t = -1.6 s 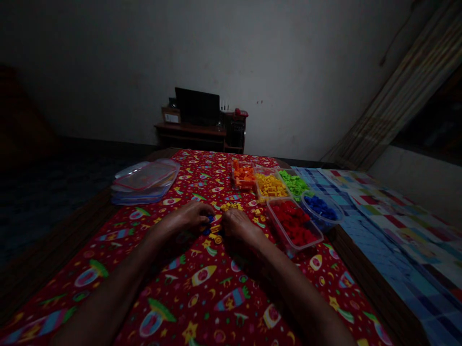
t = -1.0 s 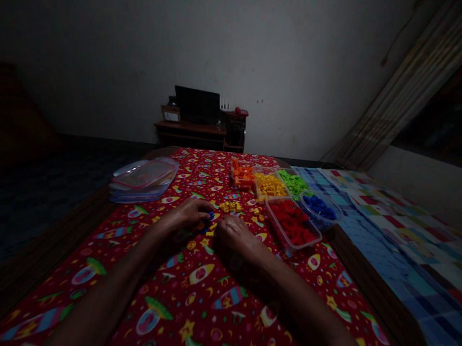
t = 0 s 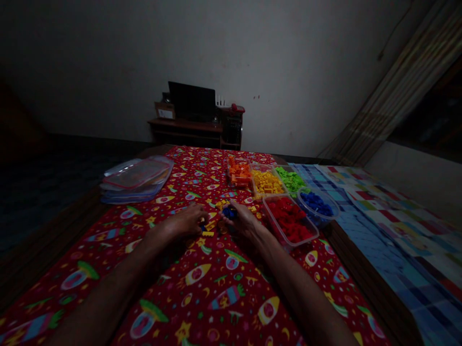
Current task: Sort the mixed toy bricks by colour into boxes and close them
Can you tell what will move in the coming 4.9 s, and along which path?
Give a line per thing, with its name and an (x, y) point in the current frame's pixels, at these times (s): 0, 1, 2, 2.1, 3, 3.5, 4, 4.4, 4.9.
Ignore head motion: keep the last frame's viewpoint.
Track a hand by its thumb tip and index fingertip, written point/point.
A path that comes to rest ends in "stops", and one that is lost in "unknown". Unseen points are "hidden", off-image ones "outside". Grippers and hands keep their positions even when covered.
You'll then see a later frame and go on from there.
handful of blue toy bricks: (230, 212) (278, 184) hidden hidden hidden hidden hidden hidden hidden
small blue toy brick: hidden hidden hidden hidden hidden (232, 207) (238, 199) (242, 193) (315, 187)
bunch of yellow toy bricks: (222, 206) (222, 206) (222, 206) (222, 206) (234, 219) (224, 218) stops
left hand: (197, 230)/(204, 227) (217, 204)/(216, 200) (212, 216)/(212, 206) (204, 236)/(199, 212) unknown
right hand: (228, 198)/(225, 206) (275, 175)/(275, 179) (253, 209)/(249, 206) (239, 221)/(243, 205) (241, 220)/(241, 208) (240, 219)/(237, 210) (235, 207)/(235, 204) (245, 196)/(244, 197) (312, 185)/(309, 183)

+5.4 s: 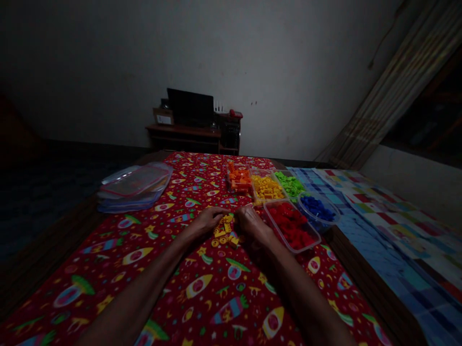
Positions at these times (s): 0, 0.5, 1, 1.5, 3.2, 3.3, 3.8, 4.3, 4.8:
left hand: (223, 216)/(230, 215) (229, 206)/(226, 198) (226, 218)/(226, 215) (220, 211)/(222, 202) (217, 215)/(221, 212) unknown
right hand: (243, 220)/(236, 220) (229, 215)/(224, 205) (238, 222)/(236, 225) (230, 223)/(230, 228) unknown

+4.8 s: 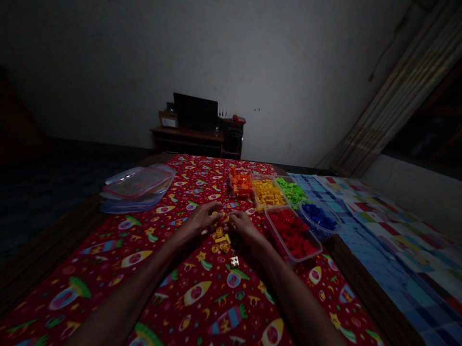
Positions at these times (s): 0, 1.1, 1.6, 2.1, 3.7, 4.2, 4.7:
bunch of yellow toy bricks: (222, 235) (222, 240) (223, 242) (222, 241) (227, 216) hidden hidden
left hand: (222, 215)/(224, 209) (220, 223)/(222, 223) (215, 238)/(226, 232) (211, 234)/(212, 234) (208, 231)/(212, 231) (212, 230)/(212, 229) (213, 229)/(211, 231)

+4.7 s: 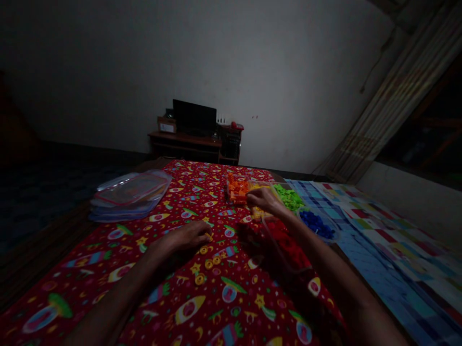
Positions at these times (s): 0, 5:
left hand: (208, 238)/(207, 240) (219, 230)/(224, 229)

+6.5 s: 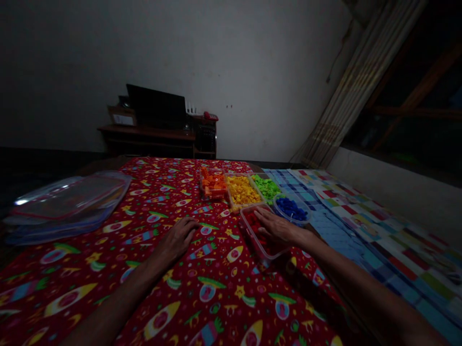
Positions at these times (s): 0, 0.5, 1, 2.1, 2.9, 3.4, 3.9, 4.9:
right hand: (259, 228)/(252, 215) (264, 236)/(254, 230) (262, 240)/(252, 226) (209, 168)/(211, 166) unknown

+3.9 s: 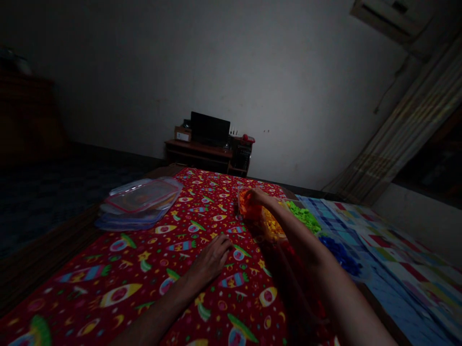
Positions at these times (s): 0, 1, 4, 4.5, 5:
right hand: (251, 201)/(246, 199) (259, 196)/(256, 198) (257, 193)/(255, 196) (256, 205)/(253, 204) (247, 197)/(249, 193)

